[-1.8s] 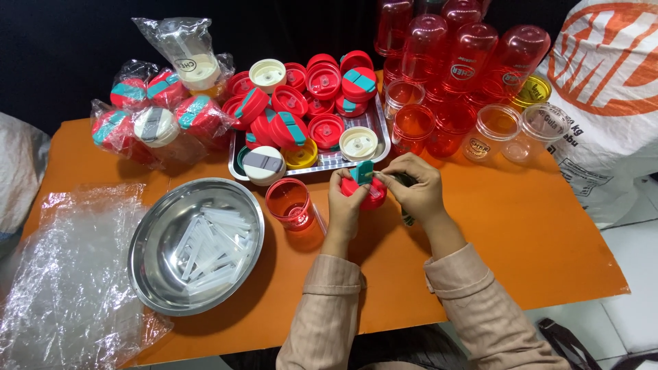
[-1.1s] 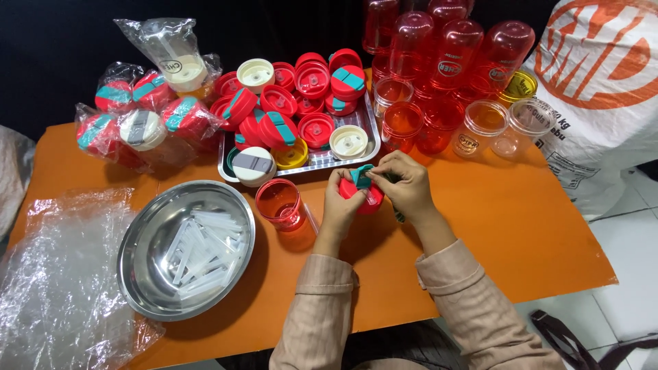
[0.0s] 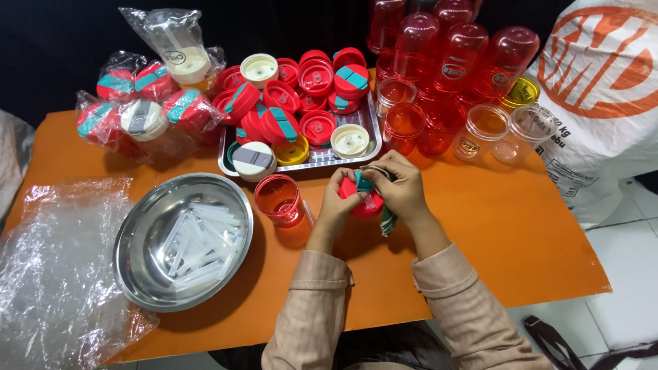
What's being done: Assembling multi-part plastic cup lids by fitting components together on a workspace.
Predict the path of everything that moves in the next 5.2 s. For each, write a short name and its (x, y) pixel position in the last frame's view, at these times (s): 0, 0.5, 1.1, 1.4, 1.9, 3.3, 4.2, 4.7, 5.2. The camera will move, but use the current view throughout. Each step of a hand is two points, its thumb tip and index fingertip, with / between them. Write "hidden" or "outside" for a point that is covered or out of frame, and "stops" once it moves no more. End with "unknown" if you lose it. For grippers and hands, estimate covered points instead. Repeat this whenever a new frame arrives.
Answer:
red cup lid with teal flip tab: (361, 194) (360, 189) (349, 187) (351, 183) (343, 180) (335, 184) (336, 185) (344, 191) (347, 193)
green patterned wiping cloth: (388, 209) (391, 200) (385, 214) (386, 213) (379, 222) (347, 210) (346, 206) (376, 195) (368, 200)
left hand: (367, 195)/(351, 183) (363, 188)/(349, 174) (311, 176)/(328, 165) (330, 176)/(340, 159) (309, 172)/(344, 158) (316, 179)/(330, 162) (310, 177)/(328, 167) (318, 173)/(340, 168) (323, 175)/(348, 164)
right hand: (364, 168)/(366, 168) (391, 159)/(379, 149) (368, 183)/(369, 172) (366, 180)/(366, 176) (353, 185)/(350, 182) (354, 204)/(336, 198) (347, 197)/(341, 199) (369, 175)/(365, 167) (361, 187)/(356, 183)

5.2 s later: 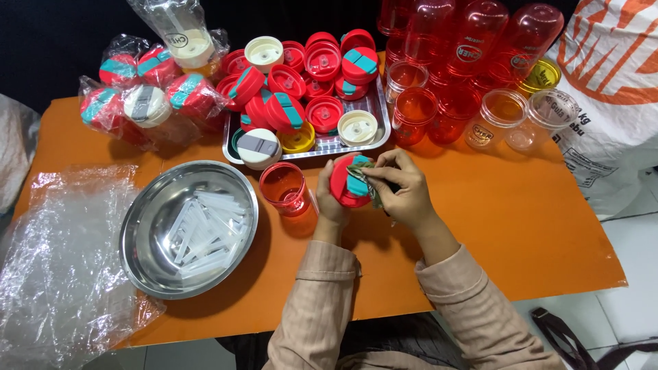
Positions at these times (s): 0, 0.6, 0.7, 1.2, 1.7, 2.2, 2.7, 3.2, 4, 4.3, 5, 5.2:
red cup lid with teal flip tab: (353, 180) (359, 185) (361, 182) (359, 173) (351, 167) (349, 159) (365, 147) (364, 149) (339, 169) (353, 171) (363, 183) (361, 180)
green patterned wiping cloth: (374, 187) (359, 184) (362, 176) (384, 206) (364, 199) (378, 219) (375, 210) (372, 210) (365, 184) (353, 185) (370, 185) (352, 189)
left hand: (328, 162)/(354, 150) (331, 162)/(367, 160) (329, 159)/(367, 157) (333, 158)/(351, 149) (320, 160)/(340, 146) (350, 161)/(331, 140) (368, 167)/(338, 139) (367, 167)/(338, 137) (320, 161)/(322, 145) (339, 165)/(339, 151) (354, 165)/(363, 155) (337, 165)/(354, 155)
right hand: (368, 174)/(363, 170) (367, 181)/(353, 190) (374, 171)/(358, 177) (366, 170)/(370, 152) (356, 182)/(355, 174) (353, 177)/(355, 167) (370, 166)/(377, 147) (371, 166)/(381, 147) (368, 172)/(365, 163) (356, 186)/(350, 179) (385, 168)/(367, 163) (362, 186)/(349, 179)

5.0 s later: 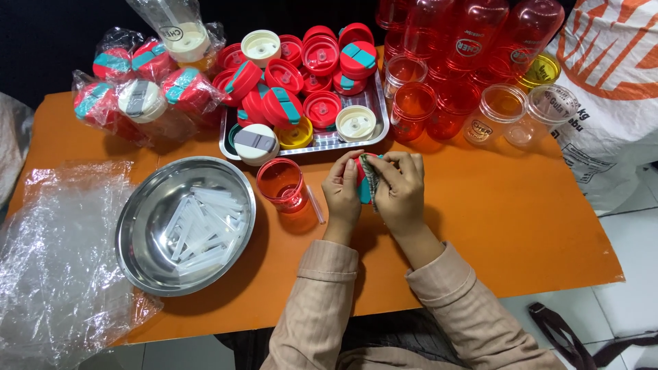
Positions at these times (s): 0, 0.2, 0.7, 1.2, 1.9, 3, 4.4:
red cup lid with teal flip tab: (363, 179) (361, 176) (353, 176) (353, 179) (351, 178) (376, 158) (349, 164)
green patterned wiping cloth: (370, 181) (352, 185) (354, 195) (361, 193) (367, 204) (389, 206) (374, 177)
left hand: (354, 161)/(363, 151) (337, 161)/(354, 151) (328, 167)/(343, 154) (329, 171)/(342, 152) (326, 172)/(337, 155) (356, 167)/(352, 138) (361, 167)/(362, 162)
right hand: (385, 164)/(367, 159) (362, 182)/(349, 175) (357, 183)/(347, 170) (367, 177)/(360, 175) (370, 184)/(359, 179) (399, 150)/(392, 142) (359, 183)/(358, 168)

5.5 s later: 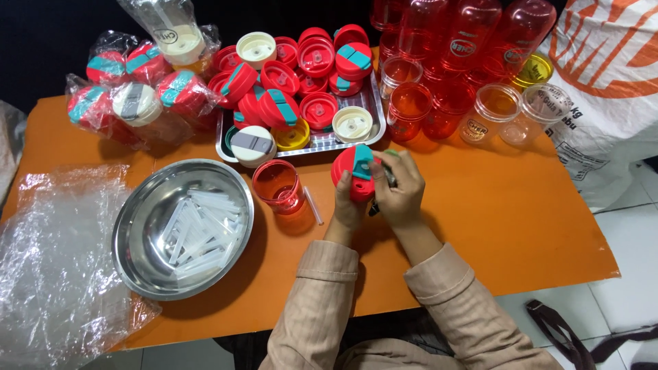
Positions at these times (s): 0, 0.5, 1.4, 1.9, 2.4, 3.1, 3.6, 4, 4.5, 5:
green patterned wiping cloth: (383, 185) (367, 200) (360, 201) (363, 201) (369, 197) (365, 204) (364, 191) (372, 199) (372, 178) (371, 201)
left hand: (349, 170)/(364, 159) (321, 171)/(341, 145) (330, 172)/(354, 152) (330, 175)/(341, 155) (331, 166)/(341, 150) (334, 157)/(359, 168) (338, 162)/(359, 175) (332, 160)/(360, 159) (338, 166)/(359, 164) (342, 167)/(358, 160)
right hand: (372, 159)/(370, 151) (365, 175)/(360, 175) (357, 179)/(348, 183) (359, 181)/(356, 183) (359, 192)/(357, 184) (360, 182)/(356, 177) (354, 190)/(355, 185) (373, 171)/(368, 167) (359, 174)/(356, 171) (361, 175)/(358, 172)

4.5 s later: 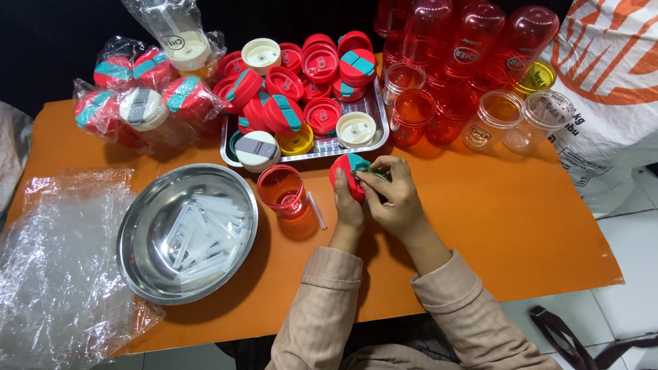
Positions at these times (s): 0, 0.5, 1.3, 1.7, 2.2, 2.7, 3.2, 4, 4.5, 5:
green patterned wiping cloth: (375, 182) (373, 204) (369, 207) (373, 194) (374, 196) (368, 198) (365, 194) (371, 192) (379, 206) (382, 231)
left hand: (341, 170)/(362, 167) (344, 170)/(361, 164) (337, 169)/(358, 164) (336, 166)/(361, 159) (345, 169)/(357, 154) (337, 171)/(353, 156) (343, 173)/(353, 158) (335, 169)/(361, 154) (326, 170)/(347, 152) (334, 182)/(340, 151)
right hand: (362, 178)/(359, 174) (364, 178)/(361, 175) (368, 181)/(359, 177) (378, 168)/(368, 165) (381, 168)/(363, 168) (377, 173)/(363, 171) (374, 178)/(359, 176) (380, 168)/(362, 165) (379, 176)/(362, 181) (365, 176)/(380, 148)

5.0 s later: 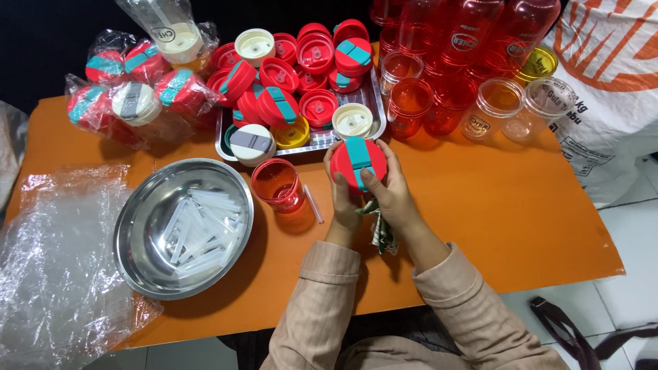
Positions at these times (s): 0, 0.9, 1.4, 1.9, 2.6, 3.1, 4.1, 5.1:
red cup lid with teal flip tab: (359, 164) (355, 167) (345, 168) (345, 170) (343, 166) (349, 161) (354, 158) (346, 160)
green patterned wiping cloth: (381, 226) (386, 182) (358, 197) (361, 199) (342, 200) (383, 173) (361, 185) (367, 188)
left hand: (332, 177)/(339, 145) (328, 160)/(352, 148) (331, 163)/(334, 141) (314, 164)/(340, 141) (311, 163)/(351, 159) (317, 165)/(341, 148) (347, 173)/(334, 149) (326, 160)/(323, 142)
right hand: (364, 171)/(379, 142) (391, 176)/(400, 155) (361, 178)/(352, 167) (359, 178)/(352, 169) (337, 196)/(330, 185) (390, 164)/(394, 150) (367, 181)/(358, 174) (375, 172)/(369, 163)

